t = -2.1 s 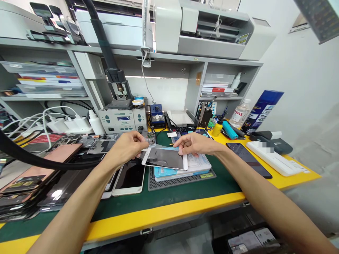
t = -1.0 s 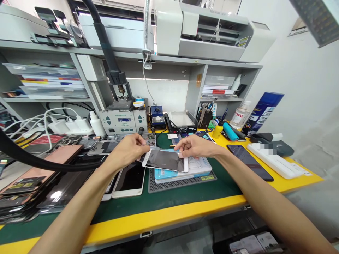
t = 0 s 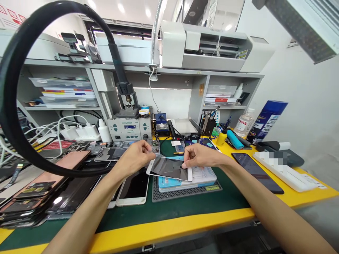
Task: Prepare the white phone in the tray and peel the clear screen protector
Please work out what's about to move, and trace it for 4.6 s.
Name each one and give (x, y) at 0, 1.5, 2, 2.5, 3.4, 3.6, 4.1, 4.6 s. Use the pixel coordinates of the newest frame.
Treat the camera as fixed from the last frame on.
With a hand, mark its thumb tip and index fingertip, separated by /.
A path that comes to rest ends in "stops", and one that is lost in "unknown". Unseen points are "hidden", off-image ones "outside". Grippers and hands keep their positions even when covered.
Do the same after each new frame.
left hand: (154, 156)/(150, 153) (159, 151)/(161, 143) (164, 150)/(164, 141) (162, 153)/(163, 143) (164, 150)/(163, 150) (163, 150)/(162, 150) (162, 149)/(162, 148) (161, 148)/(161, 147)
right hand: (183, 168)/(188, 165) (173, 178)/(190, 178) (175, 156)/(177, 149) (172, 154)/(172, 150) (172, 150)/(171, 147) (173, 150)/(171, 149) (172, 147)/(172, 148) (171, 147)/(172, 148)

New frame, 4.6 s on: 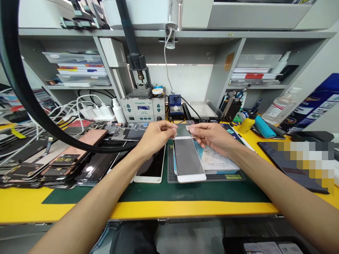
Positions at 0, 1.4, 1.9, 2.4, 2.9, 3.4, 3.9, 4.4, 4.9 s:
left hand: (178, 131)/(178, 130) (179, 134)/(177, 132) (179, 136)/(177, 132) (179, 137)/(176, 134) (179, 137)/(176, 134) (178, 137)/(176, 135) stops
right hand: (189, 130)/(189, 132) (188, 133)/(188, 132) (189, 133)/(187, 132) (188, 134)/(188, 133) (187, 135)/(187, 134) stops

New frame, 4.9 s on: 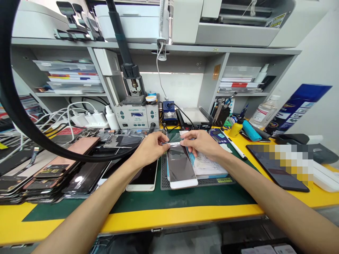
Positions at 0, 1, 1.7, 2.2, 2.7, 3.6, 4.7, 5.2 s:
white phone: (181, 164) (181, 164) (181, 164) (180, 164) (177, 161) (185, 166) (186, 166) (189, 169)
clear screen protector: (180, 161) (180, 161) (180, 161) (180, 162) (177, 159) (185, 163) (186, 163) (189, 167)
left hand: (171, 145)/(168, 143) (172, 145)/(167, 145) (174, 143)/(165, 155) (177, 148)/(166, 154) (177, 145)/(167, 144) (183, 144)/(177, 143) (182, 143)/(177, 144) (186, 147)/(182, 146)
right hand: (180, 143)/(181, 140) (182, 143)/(181, 134) (189, 138)/(187, 136) (189, 142)/(187, 140) (187, 139)/(187, 144) (183, 145)/(188, 154) (189, 133)/(184, 152) (185, 145)/(188, 151)

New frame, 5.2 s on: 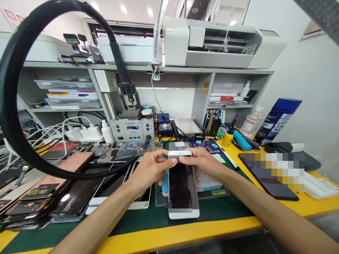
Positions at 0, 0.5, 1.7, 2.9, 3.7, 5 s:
white phone: (182, 183) (182, 180) (172, 180) (177, 175) stops
clear screen protector: (182, 181) (181, 178) (172, 177) (177, 172) stops
left hand: (179, 161)/(175, 159) (177, 156)/(174, 157) (172, 148)/(174, 155) (169, 149)/(170, 162) stops
right hand: (178, 159)/(182, 164) (181, 150)/(181, 162) (175, 161)/(176, 169) (179, 156)/(175, 161) (179, 157)/(174, 162) (179, 157)/(177, 164)

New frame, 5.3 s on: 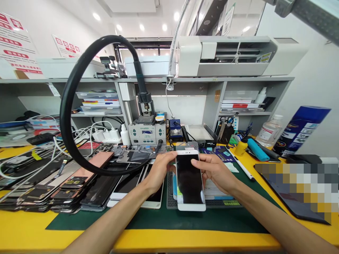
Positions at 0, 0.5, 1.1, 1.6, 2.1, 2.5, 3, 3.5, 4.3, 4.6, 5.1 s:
white phone: (189, 179) (189, 175) (187, 175) (187, 172) (187, 170) (190, 171) (193, 170) (195, 173) (194, 176) (194, 176) (187, 163)
clear screen protector: (189, 176) (189, 173) (187, 172) (187, 170) (188, 167) (190, 168) (193, 167) (194, 170) (194, 173) (194, 173) (186, 161)
left hand: (178, 152)/(186, 158) (185, 157)/(185, 165) (188, 159)/(186, 162) (187, 156)/(189, 156) (184, 155)/(189, 156) (187, 161)/(186, 159) (188, 162)/(185, 159) (190, 164)/(184, 163) (192, 166)/(183, 164) (191, 166)/(184, 164) (181, 157)/(176, 155)
right hand: (191, 161)/(189, 166) (192, 158)/(191, 165) (192, 157)/(190, 163) (192, 155)/(187, 157) (193, 154)/(191, 160) (194, 154)/(191, 161) (192, 156)/(190, 161) (195, 153)/(195, 162) (195, 154)/(189, 156) (197, 151)/(192, 159) (191, 156)/(191, 166)

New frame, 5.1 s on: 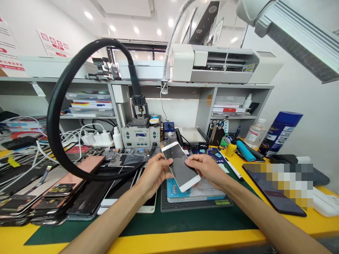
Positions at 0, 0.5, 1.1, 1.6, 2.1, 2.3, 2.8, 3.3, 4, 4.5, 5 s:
white phone: (181, 166) (178, 152) (185, 147) (184, 157) (189, 160) (189, 161) (183, 171) (184, 169) (184, 165) (187, 165) (190, 170)
clear screen protector: (180, 164) (177, 152) (183, 148) (184, 158) (189, 162) (189, 162) (183, 172) (184, 170) (184, 167) (187, 167) (189, 172)
left hand: (175, 160)/(170, 158) (167, 154)/(170, 152) (171, 154)/(176, 151) (184, 168)/(184, 166) (189, 173)/(186, 172) (190, 176)/(186, 172) (191, 171)/(188, 162) (183, 160)/(184, 170) (181, 159)/(178, 166) (179, 158)/(185, 167) (188, 173)/(187, 167)
right hand: (184, 159)/(185, 168) (202, 140)/(188, 148) (189, 151)/(185, 154) (187, 159)/(181, 155) (190, 158)/(191, 169) (191, 153)/(192, 167) (185, 162)/(187, 176) (186, 161)/(189, 176) (187, 158)/(190, 173) (189, 156)/(192, 170) (184, 169)/(186, 173)

